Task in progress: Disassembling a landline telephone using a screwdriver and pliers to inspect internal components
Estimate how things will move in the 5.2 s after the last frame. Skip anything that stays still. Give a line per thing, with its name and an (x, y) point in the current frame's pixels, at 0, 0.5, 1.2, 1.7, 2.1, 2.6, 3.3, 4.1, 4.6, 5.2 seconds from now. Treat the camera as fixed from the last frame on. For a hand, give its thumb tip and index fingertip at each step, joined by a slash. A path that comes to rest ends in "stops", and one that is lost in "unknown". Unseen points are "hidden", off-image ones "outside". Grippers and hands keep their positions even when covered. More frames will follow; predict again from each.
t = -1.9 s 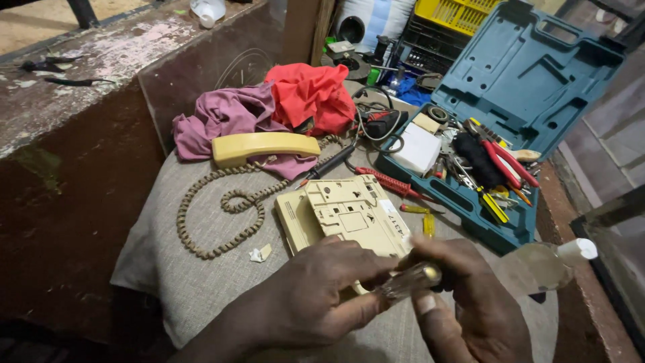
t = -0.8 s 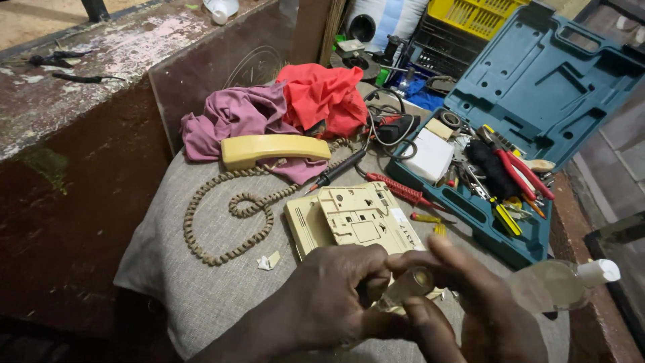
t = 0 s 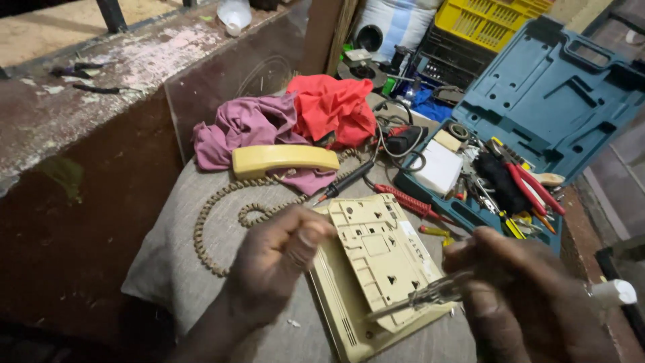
clear-handled screwdriver: (428, 294) (346, 195) (327, 168) (321, 170) (315, 174) (321, 174) stops
beige telephone bottom cover: (381, 260) (366, 253) (360, 246) (356, 244) (359, 246) (360, 242) (365, 245) stops
beige telephone body with keypad and circuit board: (331, 302) (322, 278) (319, 269) (316, 270) (319, 273) (324, 274) stops
left hand: (316, 228)/(333, 239) (304, 223)/(312, 204) (313, 237)/(312, 216) (314, 234)/(315, 215) (314, 236)/(312, 216) (316, 239)/(318, 214) (314, 243)/(313, 196) stops
right hand: (479, 283)/(484, 227) (367, 181)/(380, 145) (345, 139)/(352, 104) (327, 140)/(336, 105) (316, 149)/(313, 128) (325, 153)/(335, 116) (321, 148)/(324, 119) (334, 145)/(326, 105) (336, 141)/(319, 124) (334, 148)/(322, 130)

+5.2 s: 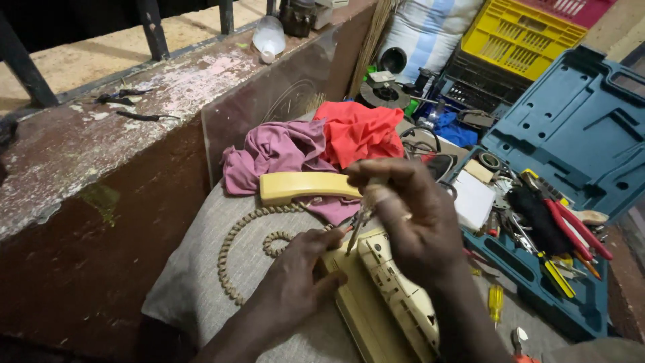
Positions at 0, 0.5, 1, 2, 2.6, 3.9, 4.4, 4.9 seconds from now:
clear-handled screwdriver: (362, 217) (360, 221) (359, 223) (378, 215) (390, 210) hidden hidden hidden
beige telephone bottom cover: (396, 290) (394, 291) (395, 294) (406, 296) (392, 302) (414, 298) stops
beige telephone body with keypad and circuit board: (355, 318) (354, 321) (354, 320) (360, 323) (360, 327) (373, 340) stops
left hand: (344, 278)/(344, 230) (345, 278)/(344, 231) (342, 282)/(342, 232) (348, 261)/(349, 244) (350, 247)/(344, 259) (341, 296)/(329, 300) outside unknown
right hand: (375, 192)/(363, 173) (374, 191)/(356, 166) (349, 200)/(360, 161) (396, 190)/(367, 158) (377, 195)/(379, 157) outside outside outside

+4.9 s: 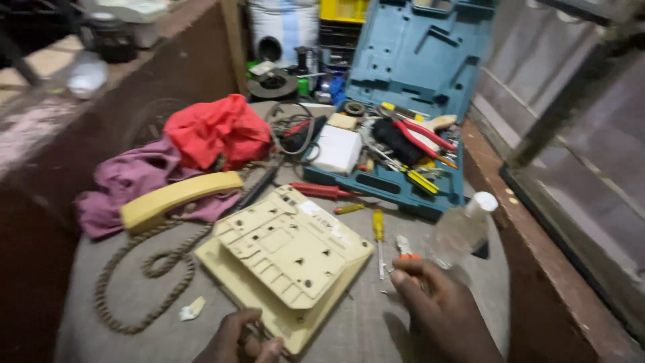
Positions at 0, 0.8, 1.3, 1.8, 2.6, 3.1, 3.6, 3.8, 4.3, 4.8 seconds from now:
clear-handled screwdriver: hidden hidden hidden hidden (404, 307) (395, 325) (386, 344) (398, 344) hidden hidden
beige telephone bottom cover: (284, 252) (293, 245) (279, 224) (305, 231) (320, 213) (293, 245) (261, 266) (272, 267) (278, 255) (278, 253)
beige telephone body with keypad and circuit board: (247, 299) (323, 310) (305, 209) (327, 178) (325, 273) (300, 321) (268, 341) (290, 332) (299, 320) (299, 320)
right hand: (396, 277)/(389, 272) (347, 222)/(345, 223) (298, 264)/(315, 223) (320, 199)/(343, 197) (393, 216)/(387, 227) (375, 250)/(367, 257) (339, 264)/(329, 259) (355, 272)/(343, 263) (371, 269)/(351, 262) (370, 281)/(354, 267)

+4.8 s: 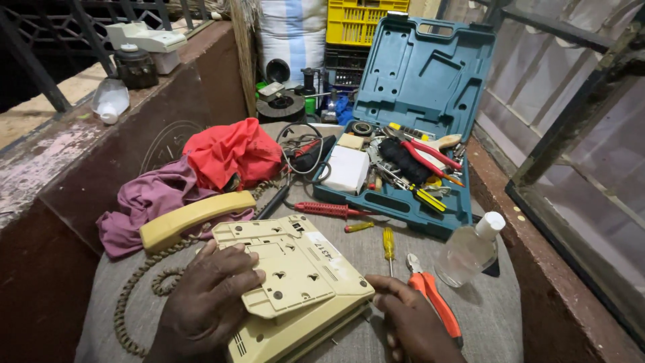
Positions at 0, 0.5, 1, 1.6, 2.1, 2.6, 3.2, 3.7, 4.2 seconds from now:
beige telephone bottom cover: (286, 269) (276, 283) (291, 255) (339, 161) hidden hidden hidden hidden hidden
beige telephone body with keypad and circuit board: (307, 335) (291, 346) (292, 315) (299, 240) (288, 266) (282, 283) (286, 287) (278, 282) (276, 279)
left hand: (246, 300)/(261, 279) (197, 334)/(201, 296) (224, 322)/(221, 286) (243, 168)/(252, 149) (270, 207)/(267, 203) (272, 216)/(270, 212) (286, 228)/(281, 230) (208, 222)/(213, 237) (193, 222)/(212, 224)
right hand: (375, 297)/(360, 283) (363, 313)/(353, 285) (365, 300)/(360, 267) (388, 256)/(383, 245) unknown

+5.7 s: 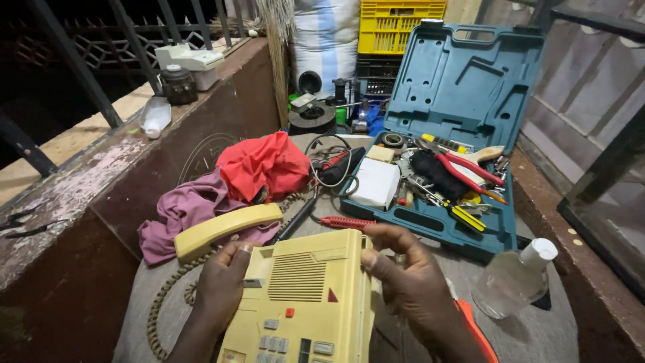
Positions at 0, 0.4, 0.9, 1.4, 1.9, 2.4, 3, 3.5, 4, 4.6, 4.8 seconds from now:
clear-handled screwdriver: hidden (405, 356) (395, 350) hidden hidden hidden outside hidden hidden hidden hidden
beige telephone bottom cover: (371, 297) (364, 303) (362, 300) (362, 301) (363, 302) (366, 306) (336, 283) (305, 285) (283, 290) (270, 299) (288, 289)
beige telephone body with keypad and circuit board: (297, 302) (293, 303) (319, 305) (312, 305) (305, 308) (306, 316) (312, 323) (202, 310) (187, 343) (188, 362) outside
left hand: (248, 247)/(260, 251) (250, 249)/(260, 252) (335, 244)/(343, 230) (348, 238)/(332, 243) (344, 231)/(324, 246) (353, 226)/(323, 243) (333, 283)/(306, 263) (173, 321)/(171, 285) (113, 360)/(37, 306) (114, 362)/(111, 301) outside/(111, 317)
right hand: (366, 254)/(367, 232) (358, 250)/(332, 262) (355, 248)/(361, 277) (361, 242)/(338, 258) (360, 241)/(342, 265) (368, 252)/(347, 265) (387, 259)/(380, 274) (350, 326)/(356, 308) (326, 354)/(343, 306) outside/(331, 338) (345, 358)/(354, 300)

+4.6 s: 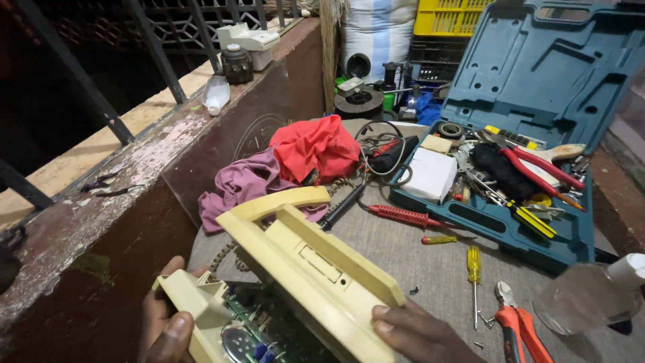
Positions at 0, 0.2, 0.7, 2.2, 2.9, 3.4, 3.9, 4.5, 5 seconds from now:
clear-handled screwdriver: hidden hidden hidden (470, 341) (469, 304) (490, 311) hidden hidden (470, 283)
beige telephone bottom cover: (317, 280) (336, 273) (320, 278) (380, 264) (388, 247) (408, 244) (414, 242) (407, 239) (357, 179)
beige telephone body with keypad and circuit board: (242, 328) (243, 329) (241, 340) hidden hidden (289, 329) (310, 312) (328, 285) (331, 292)
left hand: (182, 319)/(177, 263) (181, 337)/(176, 277) (164, 360)/(164, 299) unknown
right hand: outside/(381, 327) (392, 349)/(408, 293) (386, 360)/(391, 304) (466, 254)/(461, 252) (466, 202)/(452, 218) (481, 199)/(473, 222) (485, 217)/(489, 231) (470, 243)/(467, 253) (420, 169)/(421, 191)

